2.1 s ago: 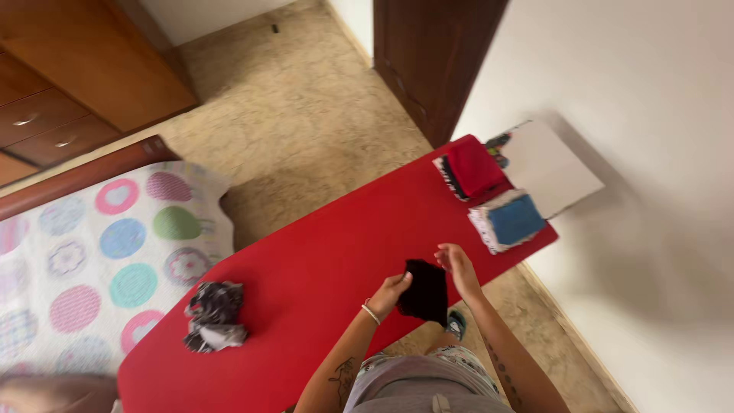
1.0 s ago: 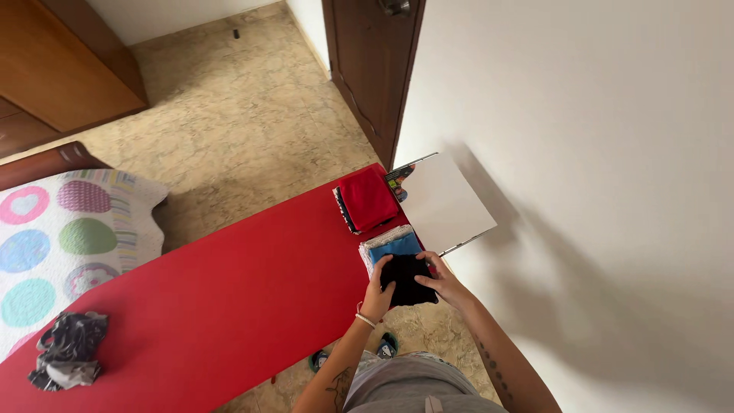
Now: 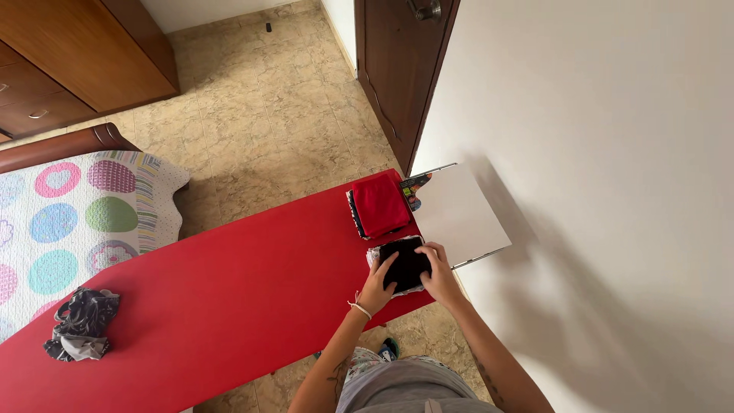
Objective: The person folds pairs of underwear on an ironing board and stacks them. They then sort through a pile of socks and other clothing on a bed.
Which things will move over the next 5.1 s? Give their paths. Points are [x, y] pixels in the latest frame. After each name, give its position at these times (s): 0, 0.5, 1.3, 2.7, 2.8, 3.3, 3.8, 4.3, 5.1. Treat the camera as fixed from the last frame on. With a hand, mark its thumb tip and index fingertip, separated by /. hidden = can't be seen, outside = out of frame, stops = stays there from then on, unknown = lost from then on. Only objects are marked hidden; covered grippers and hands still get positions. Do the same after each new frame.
black and white palm-print underwear: [83, 324] [83, 324] [83, 324] [83, 324] [83, 324] [93, 326] [198, 324] [167, 340] [173, 325]
left hand: [396, 283]/[400, 251] [394, 287]/[386, 256] [387, 299]/[374, 261] [186, 324]/[167, 315] [161, 330]/[138, 321] [170, 331]/[168, 314] [191, 347]/[192, 339] [200, 365]/[203, 375] [161, 312]/[162, 308]
right hand: [425, 275]/[415, 252] [384, 265]/[377, 248] [374, 272]/[371, 250] [317, 263]/[308, 257] [298, 270]/[291, 265] [226, 311]/[221, 306] [242, 306]/[244, 291] [199, 374]/[194, 370] [228, 295]/[215, 284]

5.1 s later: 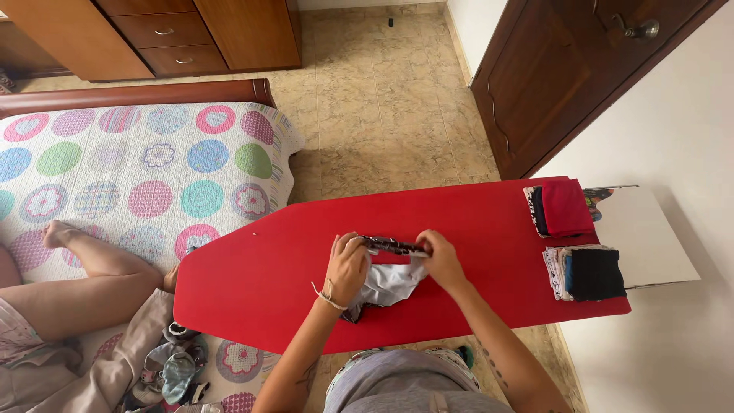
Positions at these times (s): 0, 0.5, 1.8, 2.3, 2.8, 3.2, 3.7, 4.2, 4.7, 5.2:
black and white palm-print underwear: [388, 270] [391, 260] [396, 206] [385, 257] [395, 256] [402, 255] [424, 272] [491, 272] [484, 249] [467, 242]
left hand: [365, 256]/[366, 253] [322, 248]/[324, 248] [293, 209]/[301, 203] [313, 274]/[315, 251] [380, 270]/[383, 269] [402, 289]/[413, 290] [411, 290]/[431, 291] [408, 270]/[404, 270] [379, 243]/[379, 236] [361, 238]/[354, 229]
right hand: [424, 257]/[417, 243] [462, 233]/[455, 225] [506, 225]/[507, 228] [456, 300]/[449, 299] [402, 297]/[397, 271] [402, 287]/[402, 277] [432, 284]/[431, 278] [583, 245]/[600, 249] [595, 242]/[599, 248] [569, 223]/[557, 224]

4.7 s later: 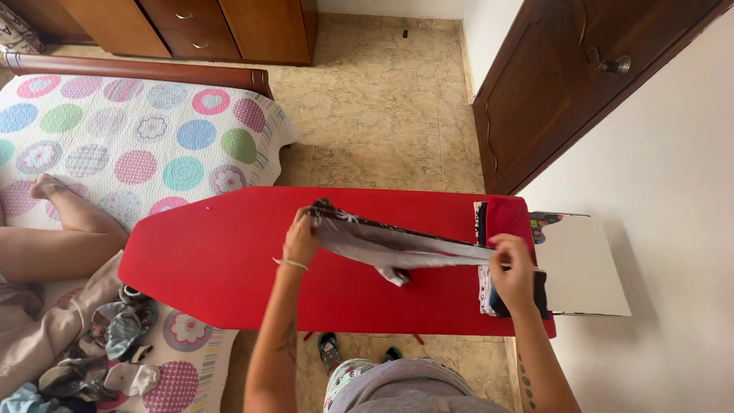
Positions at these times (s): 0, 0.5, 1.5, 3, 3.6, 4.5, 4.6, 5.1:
black and white palm-print underwear: [396, 245] [378, 234] [321, 231] [330, 251] stops
left hand: [314, 230]/[316, 224] [285, 219]/[281, 210] [229, 215]/[223, 211] [276, 236]/[286, 217] [331, 322]/[325, 316] [325, 313]/[326, 306] [325, 314]/[326, 306] [322, 304]/[324, 298]
right hand: [498, 252]/[497, 258] [484, 233]/[474, 233] [428, 223]/[440, 212] [383, 237]/[377, 212] [342, 314]/[338, 308] [327, 320]/[336, 303] [329, 321]/[337, 303] [336, 315]/[340, 304]

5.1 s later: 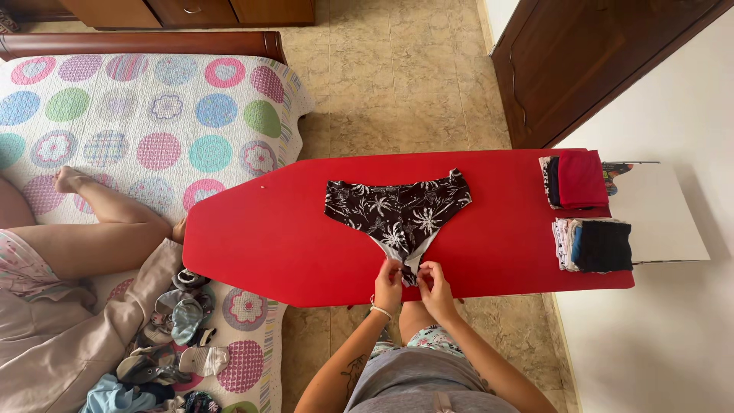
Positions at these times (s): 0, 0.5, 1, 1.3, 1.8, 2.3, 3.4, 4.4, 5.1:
left hand: [399, 269]/[401, 263] [415, 284]/[410, 263] [398, 283]/[397, 257] [401, 290]/[399, 266] [405, 285]/[401, 269] [399, 260]/[405, 248] [397, 305]/[404, 293] [395, 206]/[391, 186] [399, 214]/[394, 198]
right hand: [418, 278]/[421, 267] [420, 278]/[425, 268] [419, 277]/[425, 268] [413, 279]/[419, 269] [413, 279]/[405, 271] [412, 292]/[407, 271] [408, 305]/[405, 293] [405, 200]/[407, 177] [405, 209]/[404, 185]

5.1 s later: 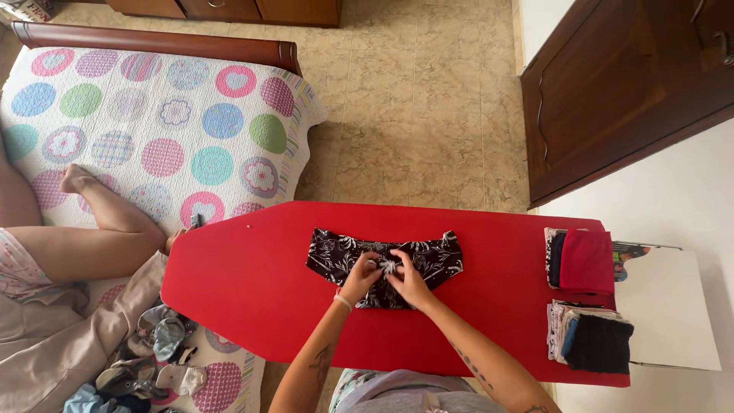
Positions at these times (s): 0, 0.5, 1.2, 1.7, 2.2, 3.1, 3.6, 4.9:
left hand: [383, 272]/[380, 255] [377, 315]/[381, 294] [377, 335]/[379, 313] [375, 323]/[379, 316] [370, 280]/[374, 274] [349, 261]/[360, 249] [319, 249]/[329, 241] [317, 254]/[316, 228]
right hand: [386, 275]/[389, 248] [387, 310]/[392, 285] [381, 327]/[380, 318] [390, 327]/[385, 319] [389, 288]/[390, 286] [425, 251]/[428, 242] [446, 257]/[457, 256] [433, 273]/[438, 238]

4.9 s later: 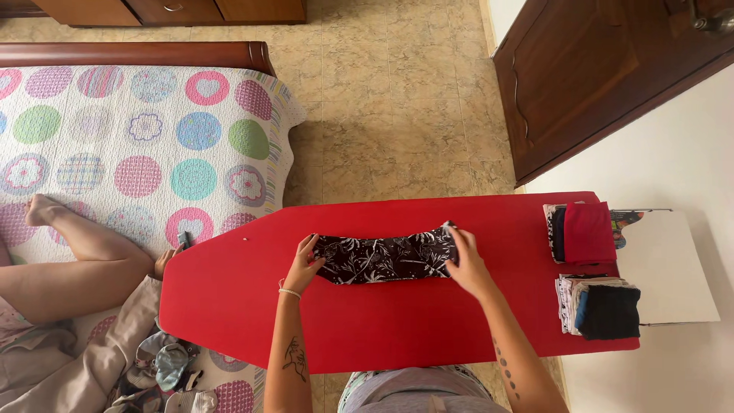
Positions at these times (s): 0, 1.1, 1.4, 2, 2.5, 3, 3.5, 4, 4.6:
black and white palm-print underwear: [384, 258] [394, 257] [393, 257] [399, 258] [398, 261] [402, 261] [397, 260] [412, 250] [386, 278]
left hand: [324, 260]/[319, 233] [407, 264]/[404, 225] [420, 264]/[415, 229] [394, 258]/[404, 248] [379, 246]/[384, 237] [390, 259]/[398, 243] [404, 265]/[404, 246] [391, 251]/[401, 238] [358, 289]/[361, 280]
right hand: [447, 264]/[447, 228] [428, 260]/[420, 243] [425, 278]/[421, 254] [421, 269]/[427, 253] [419, 263]/[417, 245] [431, 271]/[432, 252] [409, 269]/[426, 248] [403, 269]/[409, 235] [421, 284]/[416, 271]

